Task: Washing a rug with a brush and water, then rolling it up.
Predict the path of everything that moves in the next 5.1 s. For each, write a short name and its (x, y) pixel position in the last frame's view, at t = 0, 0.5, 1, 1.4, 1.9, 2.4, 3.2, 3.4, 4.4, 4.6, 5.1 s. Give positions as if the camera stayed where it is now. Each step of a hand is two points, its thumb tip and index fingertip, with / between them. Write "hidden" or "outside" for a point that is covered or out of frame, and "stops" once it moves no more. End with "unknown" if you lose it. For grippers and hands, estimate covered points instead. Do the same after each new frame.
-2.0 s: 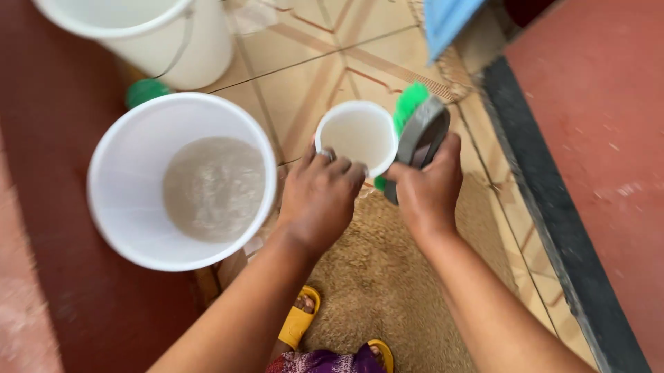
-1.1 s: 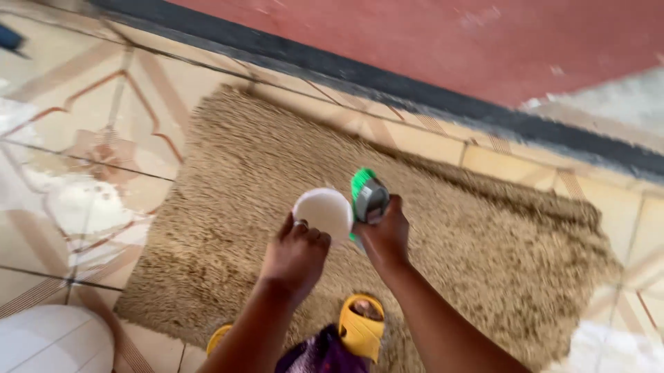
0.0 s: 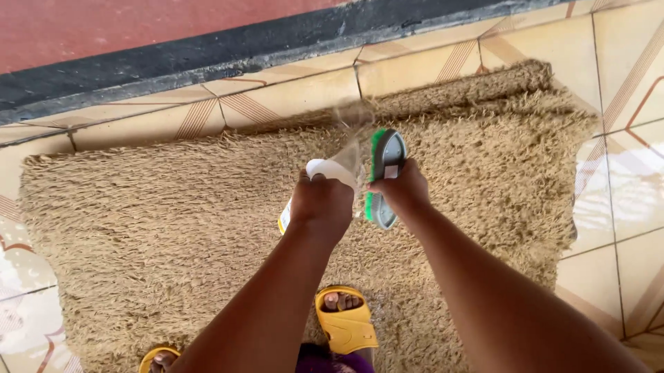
small white plastic tub: (314, 193) (135, 237) (9, 262) (19, 293) (30, 287) (29, 283) (15, 332) (24, 337) (129, 287) (193, 274) (275, 255)
grey scrub brush with green bristles: (386, 177) (318, 203) (187, 203) (185, 182) (118, 171) (66, 201) (65, 286) (80, 281) (274, 267) (329, 256) (449, 227)
left hand: (339, 203)/(335, 203) (173, 236)/(170, 230) (53, 255)/(54, 250) (36, 312)/(46, 299) (40, 297)/(52, 295) (44, 297)/(54, 297) (37, 345)/(52, 338) (44, 357)/(58, 350) (145, 308)/(140, 309) (228, 292)/(220, 280) (301, 265)/(305, 241)
right hand: (369, 188)/(394, 169) (302, 210)/(334, 189) (171, 214)/(195, 177) (168, 180)/(195, 156) (92, 165)/(109, 147) (48, 218)/(60, 170) (66, 272)/(90, 279) (79, 299)/(87, 261) (262, 277)/(286, 254) (317, 258)/(340, 248) (435, 231)/(459, 217)

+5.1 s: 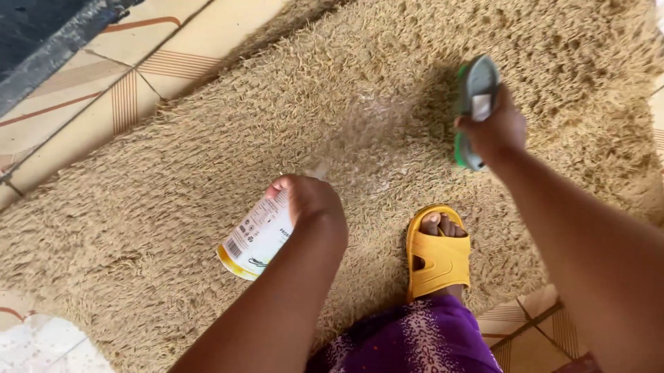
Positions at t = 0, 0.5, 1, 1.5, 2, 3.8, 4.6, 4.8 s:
small white plastic tub: (261, 232) (231, 219) (135, 291) (90, 342) outside outside outside outside
grey scrub brush with green bristles: (476, 112) (328, 166) (311, 176) (192, 247) (146, 307) outside outside outside
left hand: (298, 232)/(294, 202) (249, 250)/(240, 249) (168, 312)/(165, 302) (109, 366)/(106, 364) outside outside (114, 206)/(95, 174) (144, 180)/(121, 148)
right hand: (458, 124)/(484, 92) (332, 185)/(344, 148) (308, 194)/(323, 154) (197, 274)/(199, 231) (136, 334)/(143, 289) outside (194, 165)/(147, 99) (198, 146)/(157, 100)

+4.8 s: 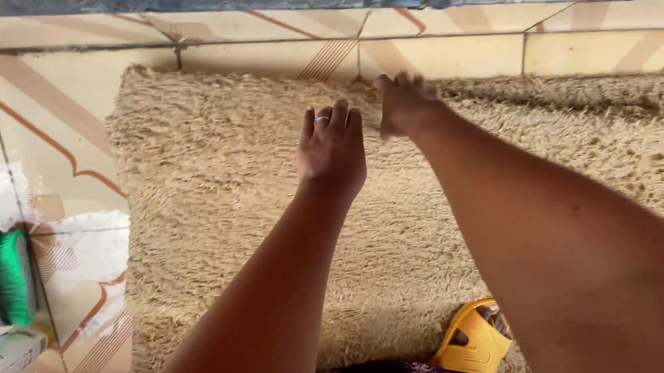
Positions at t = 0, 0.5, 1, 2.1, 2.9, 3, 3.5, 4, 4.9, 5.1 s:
beige shaggy rug: (394, 218) (411, 196) (410, 216) (392, 226) (389, 223) (393, 223) (413, 219) (404, 219) (404, 223) (398, 228)
left hand: (351, 144)/(351, 107) (397, 181)/(387, 154) (394, 295)/(389, 303) (388, 370)/(374, 350) (388, 309)/(369, 274) (389, 306)/(364, 268) (395, 304)/(362, 248) (421, 286)/(432, 256) (436, 306)/(450, 261) (432, 317)/(441, 283)
right hand: (388, 142)/(380, 85) (412, 178)/(417, 167) (426, 300)/(408, 286) (424, 360)/(410, 329) (516, 329)/(538, 284) (508, 315)/(530, 275) (567, 292)/(546, 281) (546, 275)/(514, 245) (522, 294)/(501, 272) (527, 330)/(512, 313)

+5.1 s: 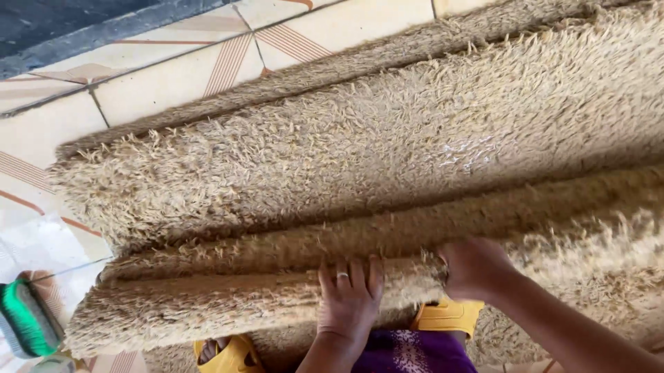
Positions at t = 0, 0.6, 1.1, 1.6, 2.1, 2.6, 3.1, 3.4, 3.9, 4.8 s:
beige shaggy rug: (368, 202) (355, 204) (360, 201) (361, 199) (359, 196) (367, 190) (369, 196) (367, 197) (348, 206) (389, 204)
left hand: (371, 286)/(368, 254) (342, 291)/(346, 281) (360, 326)/(357, 301) (371, 312)/(361, 260) (347, 261)/(353, 228) (350, 258)/(346, 228) (371, 300)/(351, 267) (383, 342)/(363, 308) (385, 319)/(371, 261) (401, 315)/(399, 274)
right hand: (462, 281)/(451, 268) (435, 294)/(402, 244) (436, 300)/(409, 268) (433, 296)/(394, 243) (429, 269)/(393, 214) (415, 252)/(392, 204) (442, 288)/(416, 254) (444, 326)/(413, 295) (433, 311)/(418, 274) (521, 304)/(481, 252)

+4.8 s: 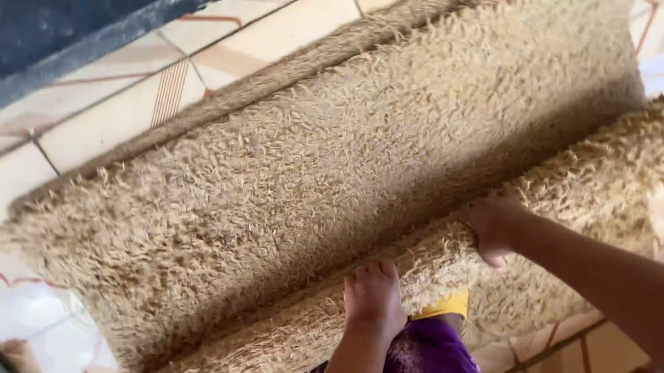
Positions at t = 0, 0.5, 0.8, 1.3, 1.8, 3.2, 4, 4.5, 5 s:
beige shaggy rug: (358, 197) (367, 202) (376, 194) (378, 199) (371, 193) (409, 184) (396, 204) (425, 188) (408, 214)
left hand: (388, 305)/(380, 265) (405, 320)/(400, 291) (397, 308)/(388, 288) (388, 287)/(361, 243) (382, 288)/(360, 221) (388, 267)/(363, 212) (379, 262)/(370, 206) (394, 258)/(373, 196) (396, 226)/(369, 201)
right hand: (501, 269)/(456, 226) (482, 249)/(462, 224) (488, 290)/(450, 232) (434, 287)/(399, 224) (406, 258)/(389, 219) (407, 249)/(374, 200) (386, 227)/(378, 201) (383, 222)/(374, 193) (395, 227)/(417, 186)

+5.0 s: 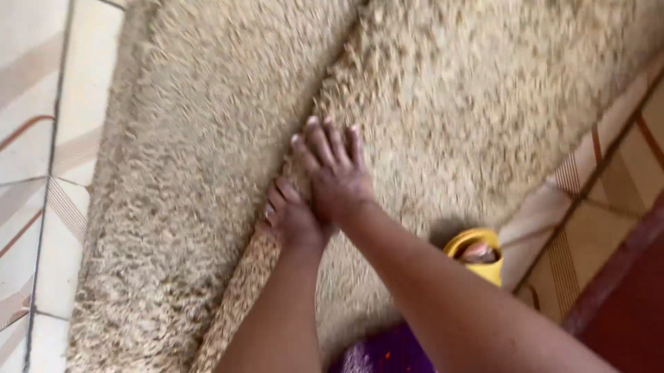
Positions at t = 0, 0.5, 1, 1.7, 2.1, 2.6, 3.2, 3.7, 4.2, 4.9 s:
beige shaggy rug: (316, 166) (332, 143) (336, 135) (326, 142) (321, 148) (285, 161) (299, 144) (316, 125) (302, 109) (324, 81)
left hand: (316, 185)/(283, 178) (338, 223)/(278, 170) (326, 232)/(270, 171) (324, 177)/(289, 152) (345, 199)/(291, 145) (275, 144)/(292, 153) (268, 121)/(288, 136) (325, 182)/(247, 123) (287, 173)/(240, 110) (321, 169)/(239, 95)
right hand: (304, 193)/(292, 139) (325, 121)/(425, 101) (311, 119)/(410, 105) (316, 123)/(403, 106) (333, 107)/(418, 113) (305, 112)/(394, 113) (267, 100)/(353, 92) (304, 99)/(396, 95) (250, 87)/(363, 77) (323, 93)/outside

